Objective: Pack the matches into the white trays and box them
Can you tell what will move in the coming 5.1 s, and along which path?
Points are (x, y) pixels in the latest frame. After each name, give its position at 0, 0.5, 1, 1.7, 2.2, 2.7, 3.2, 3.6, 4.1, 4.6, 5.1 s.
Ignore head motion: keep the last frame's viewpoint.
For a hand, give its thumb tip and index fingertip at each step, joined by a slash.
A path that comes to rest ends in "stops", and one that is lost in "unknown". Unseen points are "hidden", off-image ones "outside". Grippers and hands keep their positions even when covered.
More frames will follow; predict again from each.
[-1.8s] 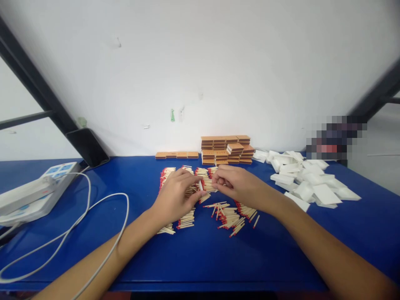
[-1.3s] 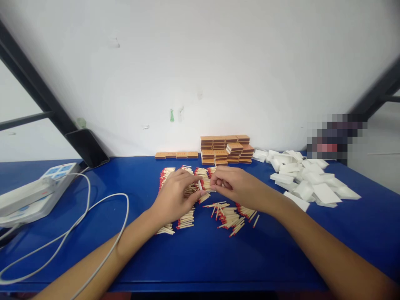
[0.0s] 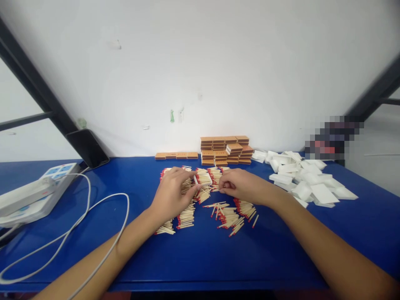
white matchbox tray: (203, 179) (204, 180) (204, 180) (205, 183) (206, 183) (207, 186) (209, 185) (209, 183) (206, 178) (197, 168) (197, 167)
orange matchbox sleeve: (234, 148) (234, 148) (234, 148) (234, 148) (234, 148) (234, 148) (234, 148) (235, 149) (234, 148) (216, 159) (211, 162)
left hand: (201, 185)/(199, 175) (202, 186)/(200, 175) (203, 186)/(200, 176) (204, 189)/(202, 178) (205, 191)/(204, 179) (208, 193)/(207, 181) (207, 191)/(206, 180) (206, 189)/(204, 178) (203, 185)/(202, 174) (194, 173)/(191, 166) (193, 173)/(192, 164)
right hand: (224, 189)/(224, 193) (222, 190)/(224, 193) (223, 190)/(225, 192) (219, 178)/(222, 183) (213, 185)/(216, 190) (208, 187)/(213, 188) (214, 177)/(217, 180) (235, 148)/(245, 148) (233, 146)/(237, 150) (222, 163)/(228, 165) (218, 166)/(223, 167)

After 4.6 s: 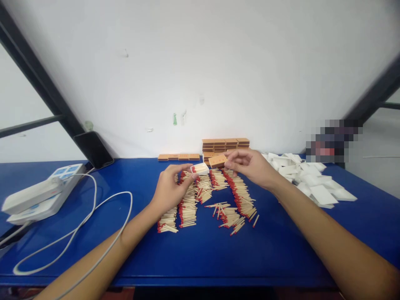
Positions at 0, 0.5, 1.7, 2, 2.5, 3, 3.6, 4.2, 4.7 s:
orange matchbox sleeve: (217, 160) (213, 163) (206, 177) (191, 161) (150, 158) (155, 156) stops
white matchbox tray: hidden hidden hidden hidden (273, 157) (273, 157) (273, 158) (273, 159) (231, 154)
left hand: (196, 174)/(194, 167) (195, 173)/(194, 165) (208, 189)/(202, 178) (185, 169)/(183, 163) (149, 160)/(147, 160) (156, 159)/(152, 154) (203, 167)/(202, 170) (183, 168)/(184, 166) (196, 175)/(196, 167)
right hand: (224, 164)/(229, 166) (220, 167)/(224, 168) (212, 178)/(206, 167) (212, 173)/(209, 162) (212, 171)/(211, 168) (216, 172)/(214, 175) (257, 151)/(257, 153) (270, 168)/(276, 169) (236, 161)/(235, 163)

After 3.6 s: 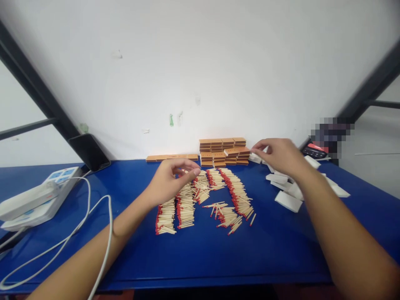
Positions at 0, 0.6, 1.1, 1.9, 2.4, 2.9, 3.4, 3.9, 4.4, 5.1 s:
white matchbox tray: (269, 158) (270, 158) (227, 154) (202, 176) (195, 174) (196, 175) (195, 175) (196, 176) (203, 184) (203, 186)
small bunch of red-tipped matches: hidden hidden hidden hidden hidden hidden hidden (221, 185) (207, 185) (206, 188)
left hand: (200, 169)/(200, 171) (180, 169)/(181, 167) (193, 176)/(193, 168) (199, 185)/(198, 174) (192, 181)/(191, 171) (193, 182)/(192, 172) (192, 182)/(193, 172) (194, 183)/(192, 173) (202, 193)/(201, 181) (206, 194)/(206, 183)
right hand: (254, 151)/(254, 152) (267, 167)/(272, 168) (233, 161)/(232, 164) (213, 181)/(209, 183) (225, 188)/(225, 190) (225, 188)/(225, 189) (225, 188)/(224, 189) (224, 188)/(225, 191) (216, 185)/(218, 188) (211, 188)/(213, 191)

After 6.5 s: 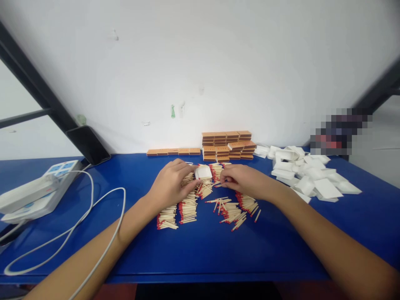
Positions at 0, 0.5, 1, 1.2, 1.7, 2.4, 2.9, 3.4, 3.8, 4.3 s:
white matchbox tray: (203, 172) (204, 176) (207, 179) (207, 178) (206, 179) (201, 171) (202, 172) (202, 172) (202, 174) (208, 180)
left hand: (200, 181)/(199, 169) (201, 183)/(201, 172) (207, 188)/(206, 177) (205, 185)/(205, 174) (206, 186)/(207, 176) (197, 178)/(197, 167) (198, 179)/(198, 167) (198, 179)/(197, 167) (199, 180)/(198, 170) (210, 188)/(208, 176)
right hand: (224, 183)/(225, 186) (220, 175)/(224, 179) (215, 180)/(216, 184) (218, 175)/(219, 179) (214, 181)/(217, 185) (224, 182)/(224, 185) (223, 183)/(224, 186) (221, 186)/(222, 187) (222, 182)/(224, 186) (213, 179)/(215, 181)

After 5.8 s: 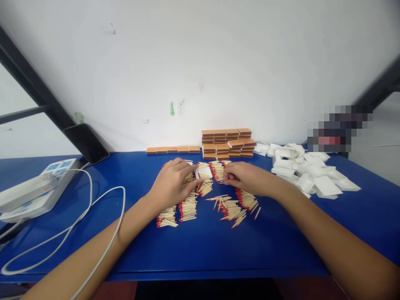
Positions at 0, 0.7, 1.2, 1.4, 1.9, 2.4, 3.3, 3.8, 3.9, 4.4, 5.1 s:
left hand: (200, 180)/(200, 169) (202, 182)/(202, 171) (200, 180)/(199, 169) (200, 180)/(198, 169) (201, 180)/(199, 168) (201, 180)/(199, 169) (210, 185)/(208, 175) (200, 175)/(198, 165) (200, 175)/(198, 165) (200, 177)/(199, 166) (211, 185)/(209, 175)
right hand: (227, 181)/(229, 184) (219, 174)/(222, 177) (228, 182)/(220, 184) (222, 186)/(216, 189) (227, 186)/(223, 189) (223, 177)/(224, 181) (210, 176)/(212, 178) (227, 176)/(225, 181) (227, 177)/(224, 181) (225, 176)/(226, 179) (213, 176)/(214, 179)

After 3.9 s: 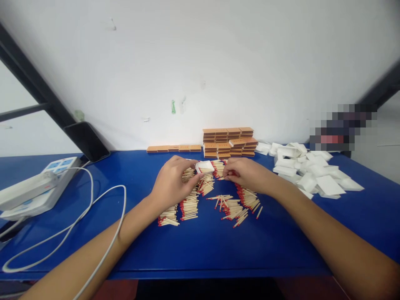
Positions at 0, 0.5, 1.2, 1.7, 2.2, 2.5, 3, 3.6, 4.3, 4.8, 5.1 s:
white matchbox tray: (205, 167) (203, 168) (210, 177) (203, 168) stops
left hand: (202, 174)/(200, 164) (201, 176)/(200, 165) (213, 184)/(211, 174) (200, 174)/(198, 164) (200, 176)/(199, 165) (201, 176)/(200, 166) (204, 179)/(203, 169) (203, 176)/(201, 165) stops
right hand: (228, 176)/(226, 180) (227, 175)/(227, 178) (215, 175)/(216, 178) (227, 175)/(226, 178) (226, 178)/(229, 181) (226, 180)/(229, 181) (221, 171)/(225, 175) (225, 168)/(227, 173) (227, 177)/(230, 180) stops

